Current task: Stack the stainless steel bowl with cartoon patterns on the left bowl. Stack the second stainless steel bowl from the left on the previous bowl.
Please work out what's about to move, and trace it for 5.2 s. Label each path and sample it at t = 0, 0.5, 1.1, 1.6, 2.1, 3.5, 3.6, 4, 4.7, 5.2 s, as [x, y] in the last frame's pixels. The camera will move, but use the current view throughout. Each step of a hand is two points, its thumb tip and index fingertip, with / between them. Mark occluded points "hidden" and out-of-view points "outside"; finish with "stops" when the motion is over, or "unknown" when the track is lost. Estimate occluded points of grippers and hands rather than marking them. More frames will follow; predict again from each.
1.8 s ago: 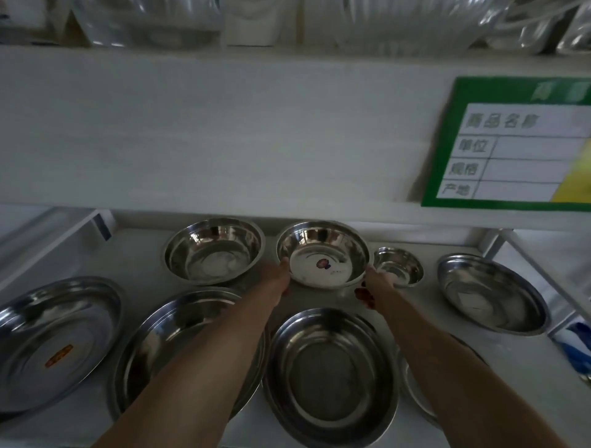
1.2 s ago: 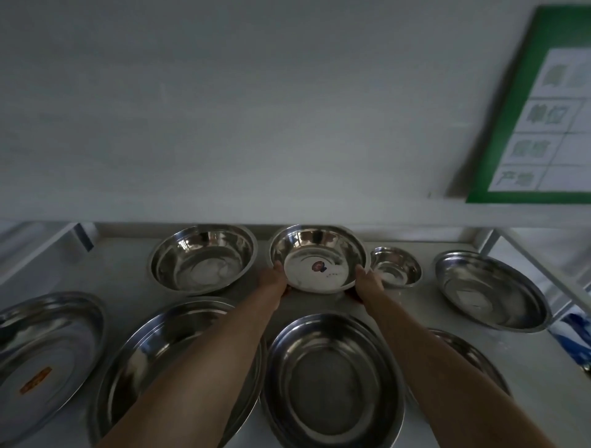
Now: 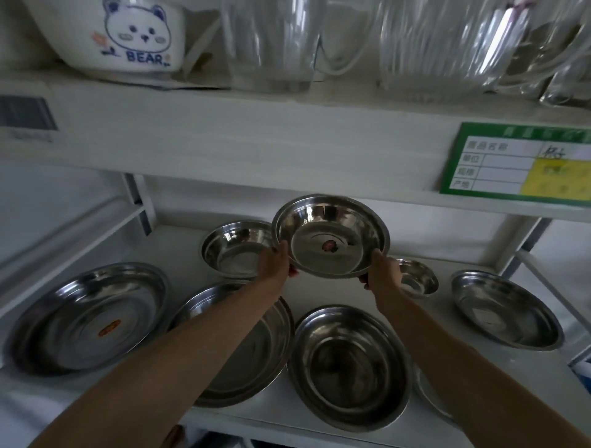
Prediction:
steel bowl with cartoon sticker: [331, 236] [278, 253] [230, 311] [225, 334] [228, 337] [232, 342] stops
plain steel bowl: [236, 248] [236, 248] [236, 248] [236, 248] [236, 248] [236, 248] [236, 248] [236, 248] [247, 251] [247, 228]
left hand: [283, 244]/[292, 255] [222, 264]/[232, 274] [166, 328]/[175, 343] [161, 354]/[159, 367] [169, 360]/[157, 365] [200, 252]/[202, 265] [203, 247]/[203, 262] [203, 249]/[197, 259] [204, 253]/[204, 265] [200, 230]/[209, 245]
right hand: [375, 255]/[361, 267] [330, 269]/[316, 290] [283, 324]/[284, 337] [274, 342]/[288, 336] [274, 348]/[293, 335] [275, 257]/[280, 267] [278, 252]/[284, 267] [284, 249]/[289, 269] [278, 254]/[276, 269] [285, 234]/[278, 244]

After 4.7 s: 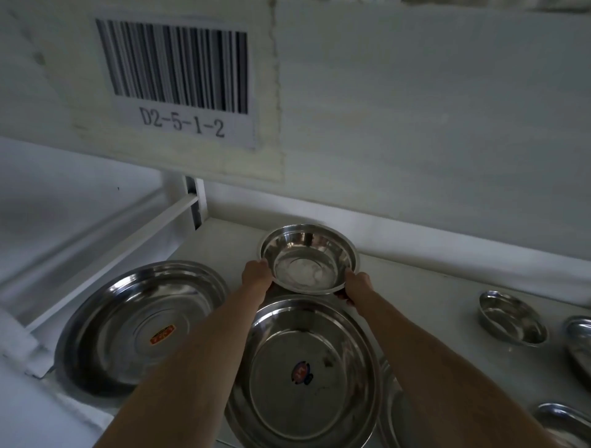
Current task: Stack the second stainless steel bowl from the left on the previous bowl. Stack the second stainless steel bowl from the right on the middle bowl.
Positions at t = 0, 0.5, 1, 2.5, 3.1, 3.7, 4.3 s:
plain steel bowl: [308, 260] [317, 236] [308, 244] [296, 363] [300, 366] [292, 351] [292, 351]
left hand: [264, 258]/[260, 271] [266, 234]/[272, 251] [245, 252]/[261, 272] [235, 387]/[231, 399] [244, 392]/[222, 385] [304, 350]/[285, 338] [510, 348]/[490, 340]
right hand: [347, 269]/[341, 285] [363, 249]/[352, 259] [367, 258]/[356, 279] [366, 383]/[375, 378] [369, 384]/[375, 372] [383, 354]/[394, 337] [569, 355]/[567, 358]

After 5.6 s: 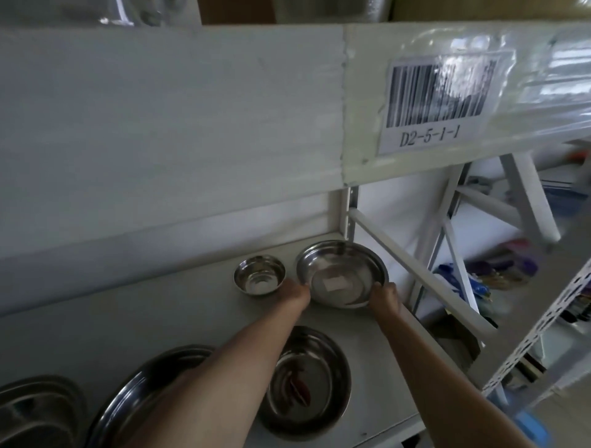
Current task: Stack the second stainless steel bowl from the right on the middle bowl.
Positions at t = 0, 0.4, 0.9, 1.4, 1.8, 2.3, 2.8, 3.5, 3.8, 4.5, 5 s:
shallow steel bowl with white label: [342, 273] [340, 263] [290, 264] [185, 341] [158, 399] [162, 434] [161, 441] [158, 444] [160, 443] [165, 446] [165, 446]
left hand: [308, 283]/[297, 291] [304, 279]/[294, 283] [251, 292]/[251, 295] [127, 390]/[130, 397] outside outside outside outside outside outside [167, 364]/[157, 347]
right hand: [377, 285]/[375, 292] [381, 275]/[378, 281] [342, 263]/[339, 280] [255, 330]/[257, 347] [233, 377]/[236, 370] [242, 400]/[251, 366] [243, 404]/[252, 372] [239, 410]/[245, 381] [239, 410]/[248, 378] [232, 398]/[247, 375] [248, 308]/[260, 296]

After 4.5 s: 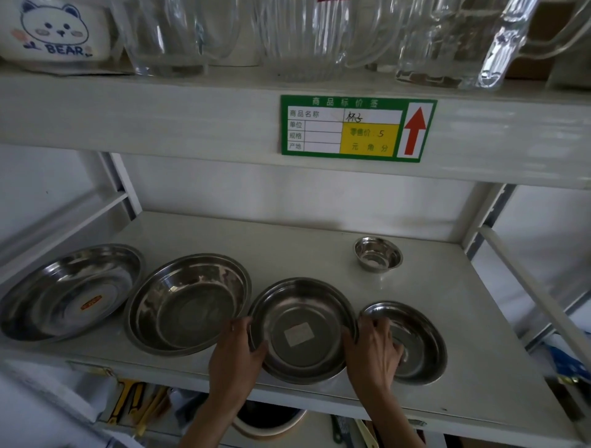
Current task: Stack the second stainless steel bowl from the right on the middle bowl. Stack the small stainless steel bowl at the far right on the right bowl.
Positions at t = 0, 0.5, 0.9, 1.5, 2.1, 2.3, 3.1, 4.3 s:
small steel bowl: [378, 254] [378, 254] [378, 254] [380, 250] [408, 255] [432, 266] [497, 352] [512, 356]
left hand: [270, 336]/[256, 317] [318, 281]/[311, 269] [348, 264]/[347, 270] [344, 268]/[349, 273] [351, 270]/[356, 278] [362, 273]/[367, 278] [404, 290]/[412, 297] [340, 277]/[351, 279]
right hand: [347, 327]/[359, 318] [374, 271]/[383, 268] [403, 266]/[407, 278] [390, 262]/[392, 273] [423, 274]/[420, 278] [446, 286]/[441, 290] [524, 371]/[516, 371] [412, 275]/[419, 274]

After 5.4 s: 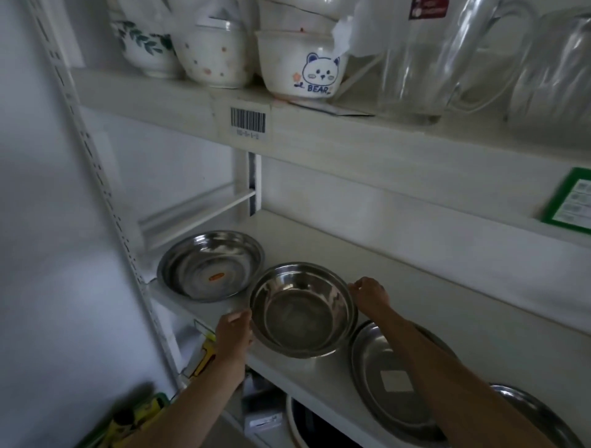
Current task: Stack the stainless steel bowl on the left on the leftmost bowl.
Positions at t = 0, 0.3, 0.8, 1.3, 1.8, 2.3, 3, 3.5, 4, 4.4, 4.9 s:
plain steel bowl: [303, 309] [301, 308] [306, 306] [280, 259] [218, 246] [206, 258] [206, 261] [209, 262] [234, 270] [262, 284] [270, 291]
wide steel bowl with orange sticker: [211, 266] [211, 266] [211, 266] [211, 266] [211, 266] [211, 266] [211, 266] [231, 321] [255, 333] [278, 354] [281, 358]
left hand: [250, 311]/[255, 315] [256, 320]/[260, 321] [259, 316]/[258, 318] [235, 270]/[236, 272] [172, 252]/[174, 258] [159, 264]/[163, 267] [163, 266]/[157, 268] [164, 265]/[168, 278] [195, 264]/[196, 279] [225, 267]/[223, 278] [235, 271]/[231, 279]
right hand: [351, 284]/[355, 292] [346, 283]/[349, 299] [349, 285]/[355, 300] [327, 238]/[327, 248] [270, 231]/[269, 241] [258, 245]/[262, 253] [258, 249]/[266, 252] [257, 252]/[266, 264] [288, 272]/[291, 282] [314, 297]/[316, 307] [324, 306]/[324, 318]

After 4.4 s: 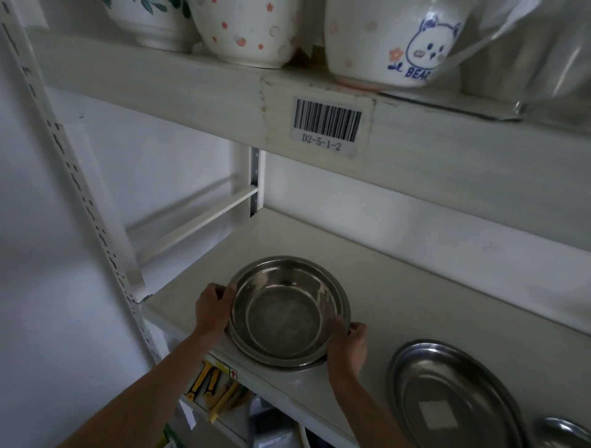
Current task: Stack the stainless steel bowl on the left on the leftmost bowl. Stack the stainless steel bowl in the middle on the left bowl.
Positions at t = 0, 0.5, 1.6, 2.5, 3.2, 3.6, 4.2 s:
plain steel bowl: [287, 311] [299, 322] [330, 356] stops
shallow steel bowl with white label: [452, 402] [452, 402] [480, 432] [472, 423] [473, 353] [376, 298] [305, 309]
wide steel bowl with orange sticker: [287, 368] [303, 383] hidden hidden hidden hidden hidden
left hand: [234, 284]/[231, 296] [246, 288]/[241, 296] [402, 383]/[396, 375] [387, 363]/[379, 366] [377, 301]/[370, 302] [300, 271]/[293, 272] [247, 290]/[243, 296]
right hand: [341, 319]/[343, 330] [355, 331]/[354, 344] outside outside [532, 372]/[519, 397] [426, 306]/[424, 330] [351, 309]/[355, 321]

